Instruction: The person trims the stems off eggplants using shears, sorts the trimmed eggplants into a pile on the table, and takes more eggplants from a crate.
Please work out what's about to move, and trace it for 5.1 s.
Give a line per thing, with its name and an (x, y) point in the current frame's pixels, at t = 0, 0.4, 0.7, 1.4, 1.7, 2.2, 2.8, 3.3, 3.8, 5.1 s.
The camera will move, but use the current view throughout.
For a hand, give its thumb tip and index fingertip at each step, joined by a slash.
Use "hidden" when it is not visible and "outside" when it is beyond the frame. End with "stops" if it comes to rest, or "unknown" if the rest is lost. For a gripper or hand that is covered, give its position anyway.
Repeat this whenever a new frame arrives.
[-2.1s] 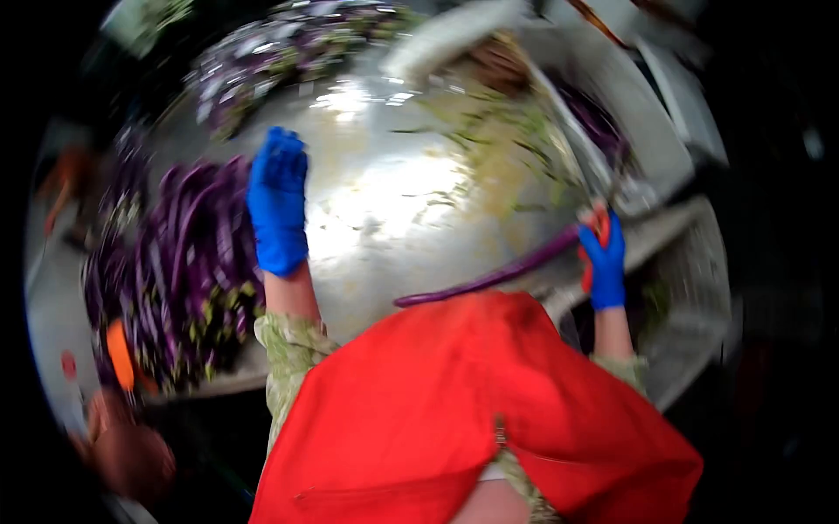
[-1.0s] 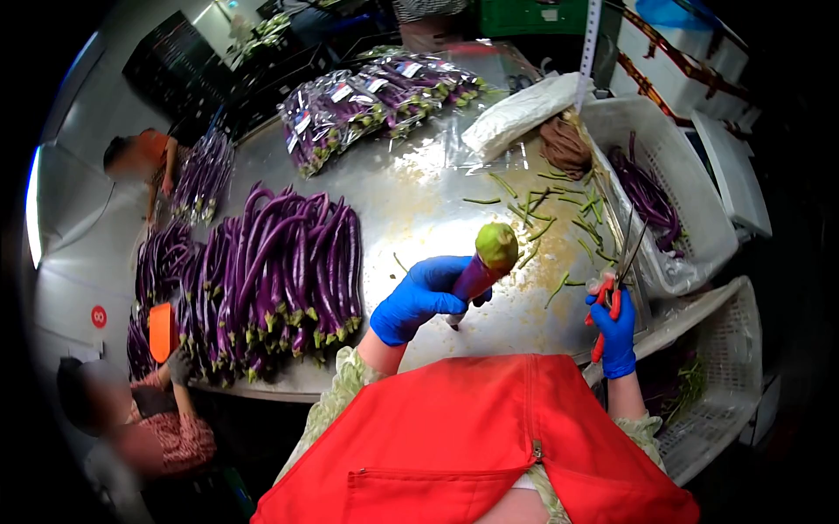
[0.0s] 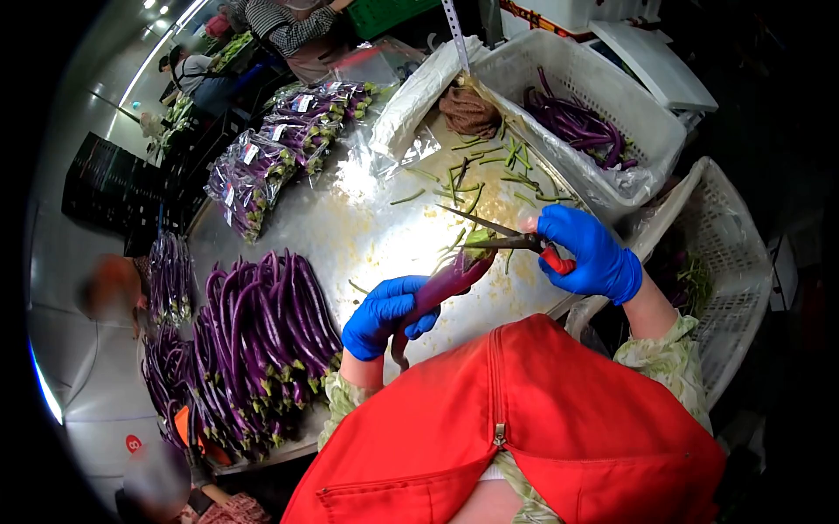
red-handled shears: (527, 242) (562, 214) (534, 217) (404, 298) (499, 208) (569, 236) (523, 154) (506, 167) stops
long purple eggplant: (439, 288) (314, 263) (304, 297) (302, 316) hidden hidden hidden hidden hidden hidden
green stem trimmings: (485, 177) (485, 177) (485, 177) (485, 177) (485, 177) (523, 186) (508, 184) stops
large bunch of eggplants: hidden hidden hidden hidden hidden hidden hidden (688, 332) (662, 314) (663, 317)
left hand: (409, 301)/(445, 291) (325, 286)/(321, 243) (299, 301)/(289, 291) (274, 319)/(283, 297) (350, 262)/(333, 253) (468, 154)/(461, 141) (460, 333)/(464, 319) (659, 297)/(666, 278) (634, 309)/(627, 283) (666, 320)/(653, 320)
right hand: (548, 255)/(529, 224) (546, 246)/(540, 215) (518, 258)/(511, 231) (400, 305)/(403, 309) (484, 216)/(484, 221) (549, 242)/(555, 230) (482, 182)/(490, 157) (727, 291)/(724, 291) (662, 348)/(661, 359) (666, 345)/(652, 347)

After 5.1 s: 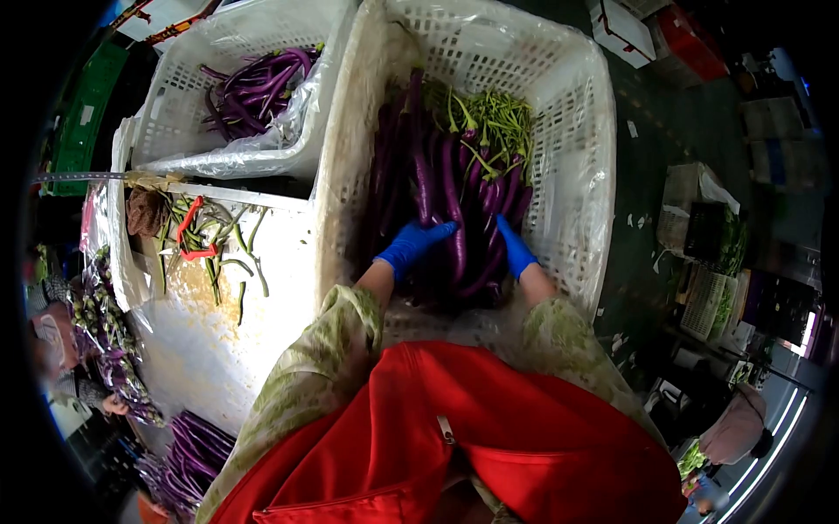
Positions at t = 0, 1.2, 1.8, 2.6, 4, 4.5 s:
large bunch of eggplants: (456, 210) (461, 211) (464, 247) outside (206, 360) (211, 351)
long purple eggplant: hidden hidden hidden hidden (228, 279) (78, 393)
left hand: (452, 221)/(447, 221) (448, 188)/(454, 198) (458, 224)/(483, 218) outside (270, 400)/(258, 381) (254, 407)/(235, 390)
right hand: (500, 218)/(491, 223) (520, 205)/(484, 198) (525, 235)/(492, 215) outside/(466, 471) (236, 284)/(240, 272) (107, 399)/(93, 338)

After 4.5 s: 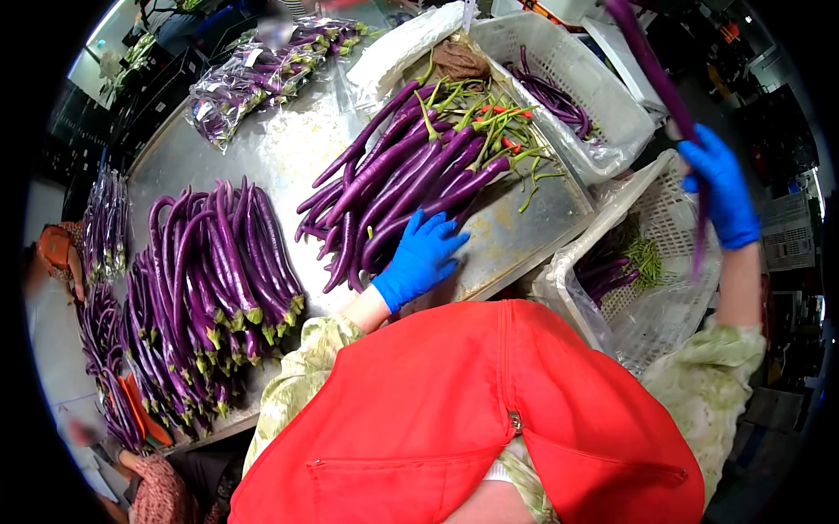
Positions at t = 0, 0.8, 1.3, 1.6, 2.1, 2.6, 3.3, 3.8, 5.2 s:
long purple eggplant: (682, 118) (623, 278) (612, 272) (612, 272) hidden hidden hidden hidden hidden
curved purple eggplant: hidden (619, 325) (553, 345) (598, 339) (598, 287) (601, 296) hidden hidden hidden
bunch of eggplants: (606, 272) (606, 272) (611, 268) (591, 267) (595, 264) (602, 272) (665, 286) (717, 314) (422, 207)
left hand: (452, 257)/(463, 228) (571, 189)/(581, 155) (607, 270)/(591, 276) (583, 264)/(556, 252) (590, 259)/(568, 262) (612, 266)/(596, 271) (682, 286)/(677, 282) (735, 335)/(737, 308) (480, 212)/(501, 150)
right hand: (681, 147)/(671, 128) (666, 258)/(662, 259) (574, 313)/(572, 318) (623, 305)/(619, 309) (614, 281)/(598, 289) (619, 287)/(595, 285) (682, 286)/(662, 272) (734, 331)/(716, 303) (457, 268)/(454, 264)

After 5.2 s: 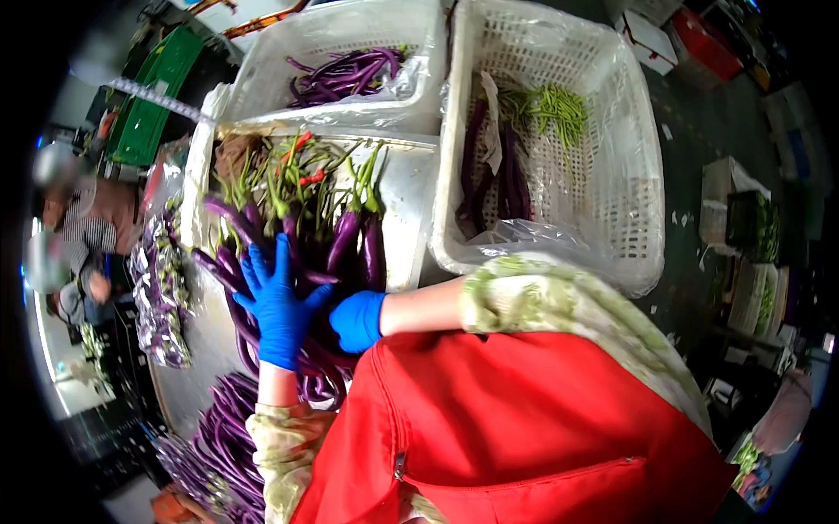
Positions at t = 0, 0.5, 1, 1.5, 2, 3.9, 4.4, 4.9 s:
bunch of eggplants: (288, 321) (280, 306) stops
small handful of eggplants: (514, 183) (512, 182) (513, 178) (523, 182) (571, 146) hidden hidden hidden
slender purple eggplant: (472, 151) (472, 151) (472, 151) (472, 151) (472, 151) (472, 161) (486, 172) (290, 230)
right hand: (346, 341)/(349, 332) (497, 181)/(511, 175) (502, 184)/(525, 175) (512, 183)/(517, 184) (560, 140)/(552, 133) (462, 163)/(468, 167) (479, 142)/(474, 150) (289, 235)/(282, 227)

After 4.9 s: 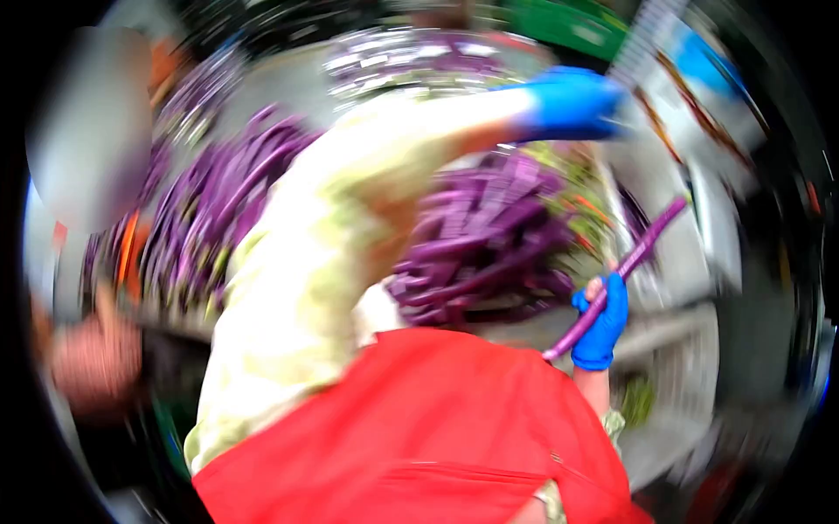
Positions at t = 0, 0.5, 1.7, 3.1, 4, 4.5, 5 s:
red-handled shears: (579, 220) (579, 220) (579, 220) (684, 218) (590, 289) (578, 299) (594, 278)
pair of eggplants: hidden hidden hidden hidden (476, 176) (476, 176) (492, 152)
left hand: (602, 135)/(603, 120) (640, 145)/(645, 124) (523, 345)/(562, 317) (505, 306)/(521, 263) (565, 360)/(593, 277) (488, 149)/(470, 131) (510, 148)/(509, 155)
right hand: (616, 279)/(606, 262) (495, 235)/(493, 243) (632, 366)/(639, 356) (687, 244)/(696, 234) (562, 310)/(560, 278) (570, 345)/(533, 298) (579, 313)/(557, 287)

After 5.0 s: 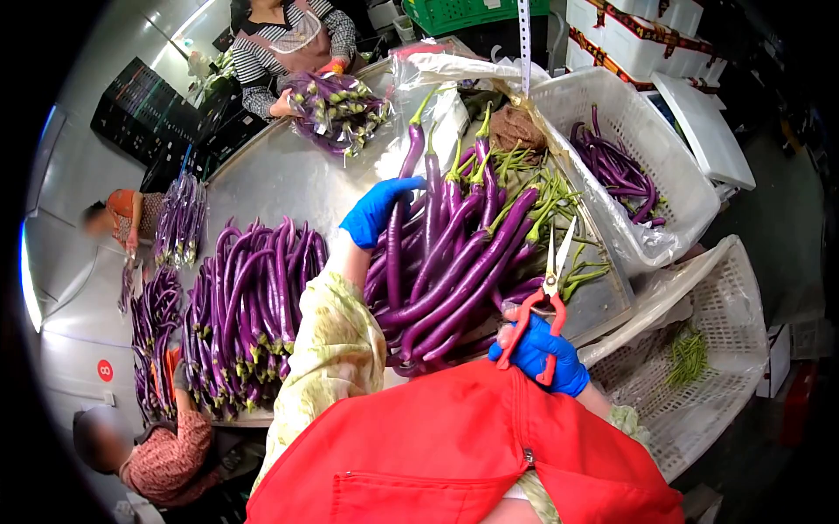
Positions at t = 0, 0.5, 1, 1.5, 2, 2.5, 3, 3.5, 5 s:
red-handled shears: (548, 291) (561, 283) (570, 276) (543, 281) (557, 292) (552, 294) (576, 281) (553, 282) (566, 288)
bunch of eggplants: (446, 269) (446, 269) (446, 269) (446, 269) (446, 269) (446, 269) (446, 269) (446, 269) (465, 281)
pair of eggplants: (409, 196) (425, 218) (229, 186) (415, 279) (431, 288) (439, 309) (311, 309) (256, 300) hidden
left hand: (421, 185)/(428, 190) (441, 222)/(445, 217) (243, 182)/(270, 134) (414, 302)/(431, 276) (432, 307)/(445, 297) (441, 331)/(452, 321) (319, 340)/(324, 304) (254, 307)/(262, 302) (417, 237)/(415, 230)
right hand: (538, 337)/(511, 314) (532, 328)/(521, 300) (535, 322)/(533, 281) (538, 323)/(534, 285) (556, 324)/(552, 300) (547, 324)/(550, 289) (569, 312)/(571, 285) (549, 310)/(553, 285) (550, 304)/(548, 302)

